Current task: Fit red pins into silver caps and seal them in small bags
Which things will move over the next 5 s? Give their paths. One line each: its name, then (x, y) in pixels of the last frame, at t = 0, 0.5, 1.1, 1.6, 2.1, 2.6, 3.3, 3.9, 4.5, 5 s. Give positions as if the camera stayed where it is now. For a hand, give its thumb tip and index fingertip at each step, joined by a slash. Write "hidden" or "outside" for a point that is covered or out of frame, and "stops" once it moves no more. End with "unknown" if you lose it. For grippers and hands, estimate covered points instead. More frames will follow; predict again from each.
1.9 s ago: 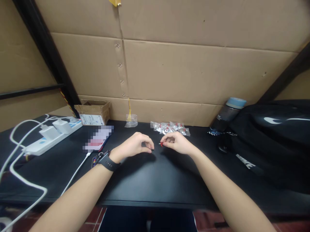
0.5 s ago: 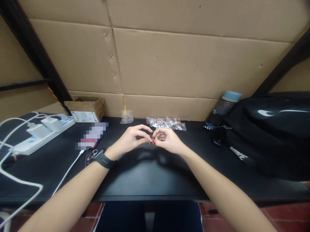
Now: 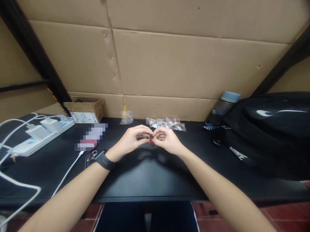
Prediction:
small red pin: (152, 141) (154, 136) (153, 135) (154, 136) (155, 136) (158, 134) hidden hidden hidden hidden
round silver cap: (151, 139) (152, 136) (151, 132) (152, 133) (154, 135) stops
left hand: (151, 141)/(153, 136) (154, 144)/(153, 130) (153, 138)/(152, 127) (154, 140)/(154, 128) (155, 141)/(154, 129) (155, 141)/(154, 129) (153, 135)/(152, 131) (151, 135)/(152, 134) (152, 135)/(153, 134) (151, 135)/(153, 136)
right hand: (152, 142)/(153, 137) (153, 136)/(156, 135) (154, 136)/(152, 137) (157, 135)/(155, 137) (156, 136)/(157, 136) (156, 134)/(157, 136) (154, 136)/(159, 133) stops

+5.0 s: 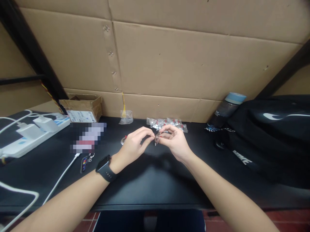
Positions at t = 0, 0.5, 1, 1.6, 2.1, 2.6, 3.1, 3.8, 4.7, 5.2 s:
round silver cap: (157, 138) (153, 137) (155, 135) (156, 136) (160, 141) (160, 145) (155, 135) (155, 140) (162, 139) (165, 145)
silver cap with red pin: (124, 140) (124, 140) (124, 140) (124, 140) (127, 141) (129, 139) (152, 135) (153, 139) (161, 141) (164, 145)
small clear plastic bag: (126, 117) (126, 117) (126, 117) (126, 117) (126, 117) (126, 117) (126, 117) (126, 117) (145, 136) (154, 141)
left hand: (153, 137)/(154, 139) (149, 135)/(151, 137) (150, 135)/(151, 137) (150, 133)/(150, 135) (126, 138)/(131, 135) (131, 138)/(131, 140) (153, 136)/(152, 136) (153, 137)/(152, 136) (153, 153)/(157, 146) (154, 159)/(164, 153)
right hand: (156, 140)/(161, 133) (153, 147)/(154, 130) (152, 145)/(152, 130) (156, 144)/(155, 133) (158, 149)/(157, 139) (162, 144)/(159, 146) (156, 134)/(156, 134) (152, 148)/(150, 135) (161, 148)/(159, 130) (164, 153)/(161, 138)

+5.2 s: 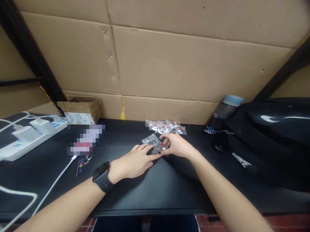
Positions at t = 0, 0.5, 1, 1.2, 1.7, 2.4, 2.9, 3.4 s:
round silver cap: (164, 147) (164, 148) (158, 147) (155, 146) hidden hidden hidden hidden
silver cap with red pin: (163, 148) (162, 149) (157, 148) (155, 147) hidden hidden hidden hidden
small clear plastic bag: (153, 143) (152, 144) (152, 143) (153, 145) (154, 151) (153, 141) (153, 139) (154, 143)
left hand: (152, 162)/(163, 156) (151, 163)/(162, 157) (150, 163)/(162, 157) (150, 163)/(162, 157) (141, 157)/(154, 155) (147, 143)/(145, 145) (147, 142)/(145, 146) (147, 143)/(152, 141)
right hand: (162, 155)/(160, 140) (162, 157)/(161, 144) (161, 151)/(158, 142) (158, 147)/(157, 138) (158, 142)/(155, 137) (159, 143)/(159, 144) (161, 142)/(162, 146) (162, 147)/(152, 140)

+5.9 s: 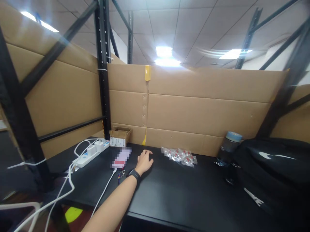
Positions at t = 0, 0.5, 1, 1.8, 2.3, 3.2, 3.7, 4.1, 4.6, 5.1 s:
left hand: (151, 159)/(152, 154) (155, 163)/(155, 155) (156, 161)/(157, 157) (157, 162)/(157, 156) (155, 163)/(156, 157) (153, 165)/(155, 159) (154, 165)/(155, 159) (154, 165)/(155, 159) (139, 155)/(138, 144) (132, 155)/(128, 146)

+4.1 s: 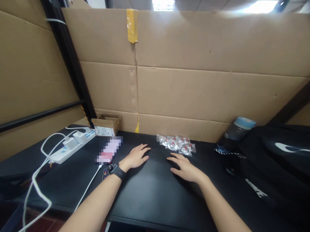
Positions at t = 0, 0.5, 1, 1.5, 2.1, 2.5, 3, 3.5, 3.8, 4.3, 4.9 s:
round silver cap: hidden hidden hidden hidden hidden hidden hidden hidden (173, 165) (173, 178) (173, 178)
small clear plastic bag: (186, 150) (186, 150) (186, 150) (186, 150) (186, 150) (185, 150) (173, 159) (171, 166) (173, 160) (175, 154) (152, 134)
left hand: (148, 157)/(150, 148) (131, 146)/(130, 134) (123, 145)/(118, 135) (129, 145)/(129, 137) (133, 140)/(129, 135) (132, 139)/(128, 134) (159, 160)/(163, 157) (163, 168)/(168, 162) (162, 170)/(169, 166) (160, 164)/(166, 156) (150, 144)/(156, 142)
right hand: (172, 170)/(167, 159) (172, 170)/(167, 159) (172, 170)/(167, 160) (172, 170)/(167, 160) (173, 169)/(169, 159) (186, 156)/(182, 147) (173, 161)/(174, 160) (175, 155)/(175, 158) (178, 151)/(177, 153) (184, 146)/(182, 147) (175, 152)/(173, 149)

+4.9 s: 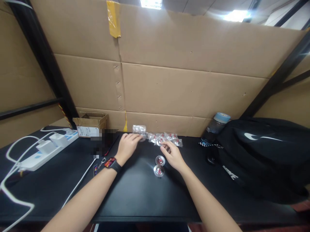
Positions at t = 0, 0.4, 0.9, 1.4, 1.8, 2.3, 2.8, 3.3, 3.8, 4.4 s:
small clear plastic bag: (139, 131) (130, 133) stops
small clear plastic bag: (160, 142) (160, 142) (161, 143) (158, 147) (160, 157) (159, 151) (153, 149) (150, 152) (151, 149) (128, 126)
left hand: (139, 142)/(144, 139) (132, 141)/(134, 136) (141, 151)/(145, 146) (149, 150)/(153, 143) (153, 163)/(157, 150) (153, 155)/(155, 148) (148, 148)/(144, 146) (145, 148)/(149, 142) (140, 152)/(151, 146) (127, 134)/(130, 131)
right hand: (162, 147)/(160, 145) (163, 148)/(160, 141) (162, 147)/(160, 140) (162, 143)/(160, 142) (161, 152)/(159, 153) (163, 145)/(160, 142) (159, 146)/(161, 136) (157, 147)/(155, 143) (159, 148)/(157, 137) (162, 144)/(161, 136)

